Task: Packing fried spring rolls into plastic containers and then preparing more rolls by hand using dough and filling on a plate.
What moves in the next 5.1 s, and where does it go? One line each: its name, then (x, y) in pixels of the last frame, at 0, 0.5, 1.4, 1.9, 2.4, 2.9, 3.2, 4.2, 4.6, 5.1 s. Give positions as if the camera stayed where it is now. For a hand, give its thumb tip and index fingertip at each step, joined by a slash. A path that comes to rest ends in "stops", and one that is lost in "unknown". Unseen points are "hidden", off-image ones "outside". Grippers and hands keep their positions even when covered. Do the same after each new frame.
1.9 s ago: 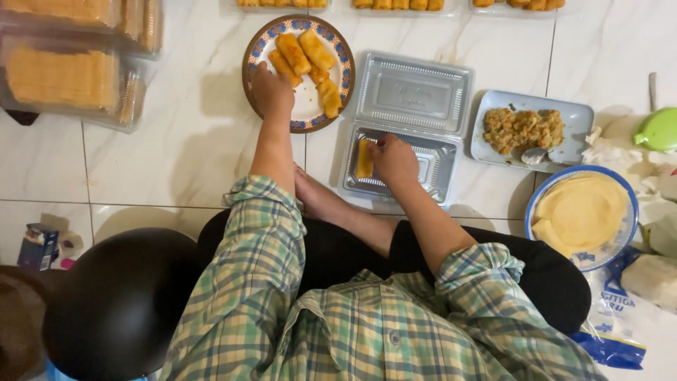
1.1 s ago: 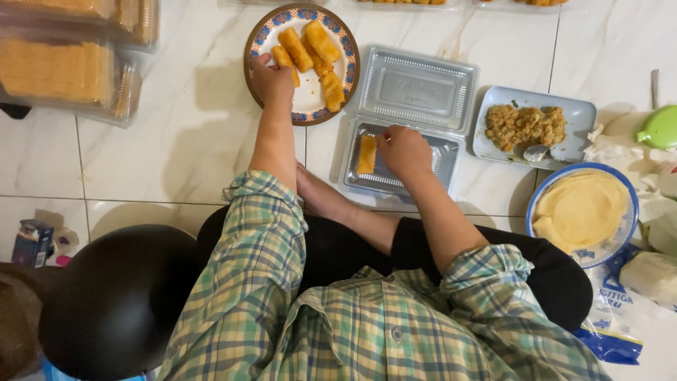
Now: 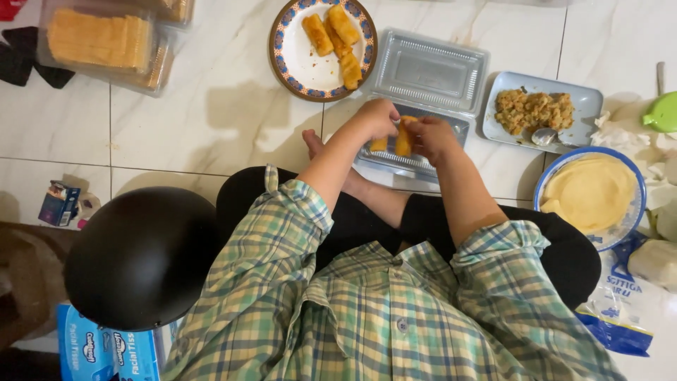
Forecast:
fried spring roll: (404, 137) (395, 138) (392, 148) stops
fried spring roll: (317, 34) (317, 34) (314, 35) (316, 31) (321, 35) (338, 29) (332, 36) (412, 127) (419, 146) (410, 149)
left hand: (397, 135)/(399, 120) (375, 121)/(373, 113) (321, 39)/(303, 40) (323, 44)/(302, 26) (320, 37)/(305, 26) (343, 45)/(331, 28) (340, 44)/(326, 29) (420, 138)/(411, 113) (405, 144)/(400, 123) (387, 131)/(387, 131)
right hand: (405, 121)/(410, 123) (398, 125)/(406, 123) (410, 116)/(403, 122) (409, 115)/(402, 121) (408, 117)/(402, 126) (407, 117)/(400, 125) (394, 131)/(384, 131) (416, 131)/(414, 127) (416, 143)/(428, 140) (411, 153)/(420, 146)

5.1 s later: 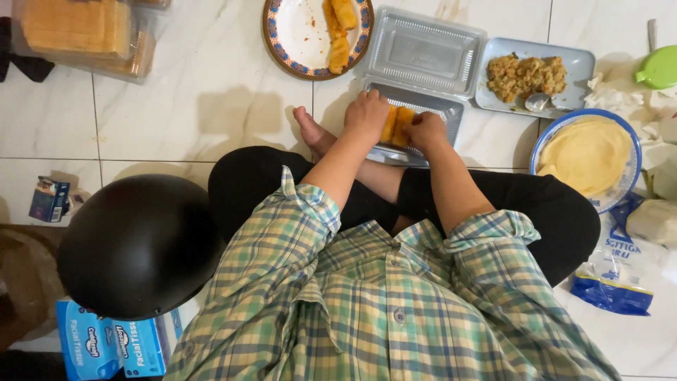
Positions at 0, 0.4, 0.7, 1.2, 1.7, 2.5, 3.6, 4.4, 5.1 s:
fried spring roll: (344, 12) (344, 12) (344, 12) (344, 12) (344, 12) outside (423, 128) (414, 135) (414, 135)
fried spring roll: (333, 22) (333, 22) (333, 22) (333, 22) (333, 22) (333, 22) (333, 22) (333, 22) (336, 8)
fried spring roll: (338, 55) (338, 55) (338, 55) (342, 41) (313, 43) (304, 35) stops
left hand: (378, 106)/(379, 107) (371, 78)/(373, 86) (335, 49)/(315, 57) (335, 54)/(330, 50) (306, 50)/(305, 45) (345, 8)/outside (392, 94)/(382, 72) (322, 28)/(317, 21) (331, 29)/(322, 11)
right hand: (404, 130)/(412, 122) (414, 117)/(419, 112) (411, 98)/(412, 100) (405, 97)/(405, 97) (406, 95)/(405, 94) (399, 92)/(396, 90) (423, 127)/(430, 117) (426, 124)/(427, 121) (414, 110)/(413, 112)

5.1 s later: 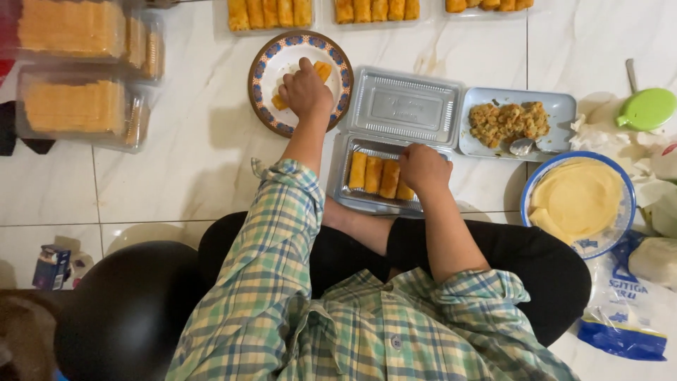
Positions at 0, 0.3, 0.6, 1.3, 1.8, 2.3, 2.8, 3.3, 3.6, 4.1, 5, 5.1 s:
fried spring roll: (320, 71) (329, 86) (404, 145) (419, 179) hidden hidden hidden (419, 188) stops
fried spring roll: (282, 99) (282, 99) (282, 99) (282, 99) (282, 99) (293, 92) (297, 92) (318, 105) (375, 154) (381, 167) (381, 178) (381, 178)
left hand: (319, 86)/(309, 71) (340, 100)/(323, 87) (412, 160)/(395, 143) (368, 166)/(363, 146) (358, 155)/(358, 139) (291, 100)/(296, 105) (298, 102)/(290, 92) (323, 109)/(316, 107) (386, 152)/(375, 140) (367, 150)/(358, 138) (380, 155)/(377, 158) (379, 159)/(378, 164)
right hand: (404, 158)/(403, 158) (398, 144)/(400, 135) (397, 144)/(397, 139) (420, 173)/(433, 168) (426, 171)/(430, 165) (399, 158)/(393, 159) (388, 161)/(383, 151) (396, 148)/(393, 137) (383, 148)/(386, 137) (387, 158)/(390, 154) (406, 159)/(398, 157) (406, 164)/(398, 156)

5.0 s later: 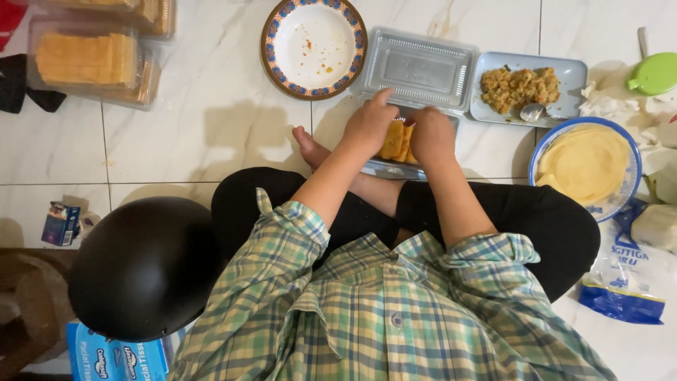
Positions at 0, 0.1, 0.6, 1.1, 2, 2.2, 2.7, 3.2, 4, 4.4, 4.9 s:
left hand: (393, 118)/(389, 122) (391, 123)/(389, 129) (398, 94)/(404, 101) (408, 91)/(424, 101) (386, 115)/(399, 101) (367, 103)/(367, 86) (361, 105)/(357, 92) (360, 105)/(358, 87) (364, 96)/(362, 94) (358, 92)/(357, 90) (353, 87)/(356, 87)
right hand: (417, 126)/(409, 125) (416, 131)/(409, 123) (409, 106)/(404, 92) (411, 116)/(410, 118) (436, 114)/(422, 108) (475, 95)/(470, 89) (472, 99)/(469, 92) (468, 108)/(470, 97) (458, 119)/(460, 110) (455, 111)/(459, 107) (445, 125)/(453, 109)

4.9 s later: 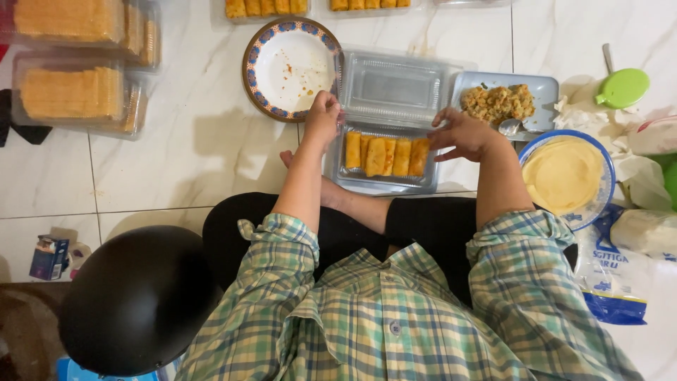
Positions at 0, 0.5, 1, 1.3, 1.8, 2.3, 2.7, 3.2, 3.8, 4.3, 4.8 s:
clear plastic clamshell container: (391, 122) (387, 117) (378, 90) (377, 71) (380, 65) (431, 33) outside outside outside outside outside
fried spring roll: (352, 150) (352, 147) (350, 138) (354, 122) (359, 115) (405, 87) (525, 26) outside outside stops
fried spring roll: (365, 151) (362, 147) (361, 133) (365, 116) (371, 106) (424, 77) (549, 19) outside outside stops
fried spring roll: (388, 157) (388, 149) (388, 126) (392, 104) (401, 92) (454, 66) (582, 15) outside outside stops
fried spring roll: (402, 157) (403, 148) (403, 120) (406, 94) (412, 82) (467, 53) (596, 7) outside outside stops
fried spring roll: (419, 157) (421, 145) (419, 111) (424, 81) (427, 66) (482, 39) outside outside outside stops
fried spring roll: (376, 157) (374, 150) (373, 130) (377, 111) (387, 100) (440, 74) (563, 20) outside outside outside outside
left hand: (337, 106)/(340, 105) (327, 103)/(329, 103) (316, 92)/(319, 92) (308, 82)/(311, 82) (315, 67)/(314, 71) (361, 45)/(363, 48) (332, 100)/(330, 78) (265, 80)/(261, 72) (274, 79)/(270, 77) (280, 91)/(273, 82) (320, 106)/(317, 96)
right hand: (428, 140)/(435, 124) (428, 136)/(421, 123) (442, 93)/(424, 98) (495, 84)/(433, 70) (419, 110)/(450, 71) (468, 88)/(503, 48) (588, 40)/(638, 12) outside outside (584, 10)/(586, 13) (471, 62)/(476, 49)

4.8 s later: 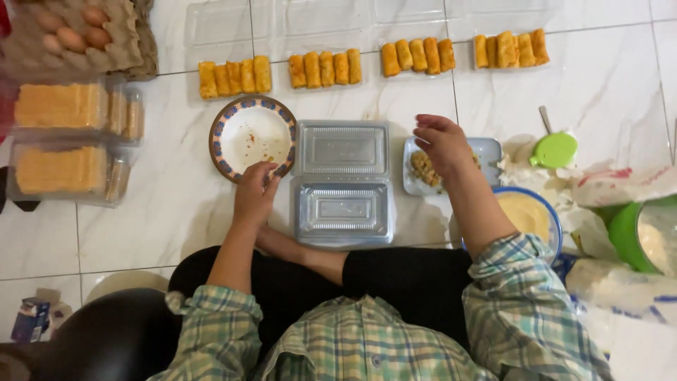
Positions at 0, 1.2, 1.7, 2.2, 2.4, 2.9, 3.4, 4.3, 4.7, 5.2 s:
stack of clear plastic containers: (344, 181) (344, 181) (351, 178) (328, 172) (292, 157) (152, 171) (155, 197) (207, 216) stops
crumpled white tissue: (584, 228) (584, 228) (584, 228) (584, 228) (584, 228) (584, 228) (584, 228) (582, 222) (555, 207) (580, 221)
left hand: (278, 176)/(276, 166) (278, 168)/(284, 157) (311, 198)/(302, 187) (280, 183)/(274, 180) (236, 179)/(232, 169) (121, 218)/(114, 217) (116, 237)/(107, 235) (395, 204)/(404, 181) (505, 271)/(532, 256) (512, 266)/(530, 252)
right hand: (416, 130)/(420, 118) (310, 201)/(316, 167) (397, 196)/(406, 188) (384, 187)/(391, 173) (357, 193)/(366, 176) (461, 215)/(464, 192) (565, 237)/(576, 224) (560, 233)/(574, 223) (548, 226)/(558, 217) (592, 234)/(594, 225)

